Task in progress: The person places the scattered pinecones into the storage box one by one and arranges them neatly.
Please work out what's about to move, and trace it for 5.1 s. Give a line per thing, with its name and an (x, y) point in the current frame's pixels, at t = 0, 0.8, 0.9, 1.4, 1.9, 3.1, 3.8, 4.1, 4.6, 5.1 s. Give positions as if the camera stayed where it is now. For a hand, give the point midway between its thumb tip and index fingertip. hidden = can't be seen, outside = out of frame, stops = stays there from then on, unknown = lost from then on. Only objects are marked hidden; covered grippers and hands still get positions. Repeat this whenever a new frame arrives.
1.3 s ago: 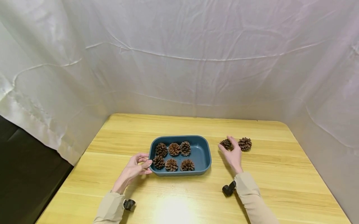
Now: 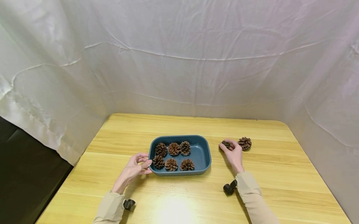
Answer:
small dark brown pinecone: (225, 145) (225, 146) (225, 146) (225, 146) (224, 144) (219, 137) (211, 136) (208, 137) (202, 139) (200, 142)
right hand: (224, 142) (225, 144) (225, 143) (223, 143) (223, 141) (220, 133) (213, 132) (209, 133) (203, 136) (199, 140)

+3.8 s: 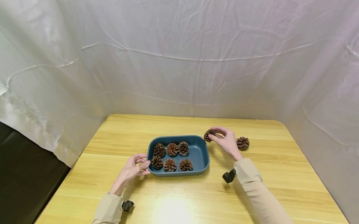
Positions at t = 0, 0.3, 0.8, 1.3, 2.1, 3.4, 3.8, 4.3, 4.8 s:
small dark brown pinecone: (209, 136) (206, 137) (201, 139) (198, 142) (196, 146) stops
right hand: (211, 132) (208, 133) (201, 136) (197, 140) (195, 142) (207, 137) (222, 137) (239, 138) (245, 138)

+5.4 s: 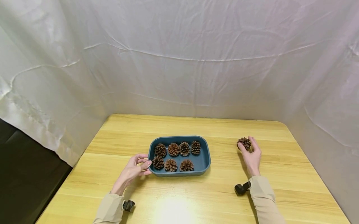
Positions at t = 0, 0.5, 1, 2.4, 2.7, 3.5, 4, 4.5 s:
round brown pinecone: (243, 144) (244, 145) (243, 146) (236, 146) (234, 145) (223, 145) (217, 145) (211, 146)
right hand: (245, 139) (245, 140) (244, 141) (240, 140) (238, 139) (228, 140) (221, 140) (215, 142)

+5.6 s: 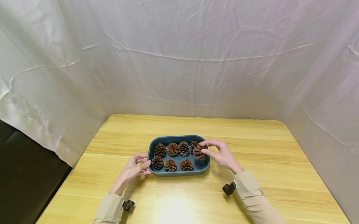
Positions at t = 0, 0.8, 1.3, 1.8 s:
round brown pinecone: (200, 152) (199, 157) stops
right hand: (202, 148) (200, 153) (199, 156) (202, 151)

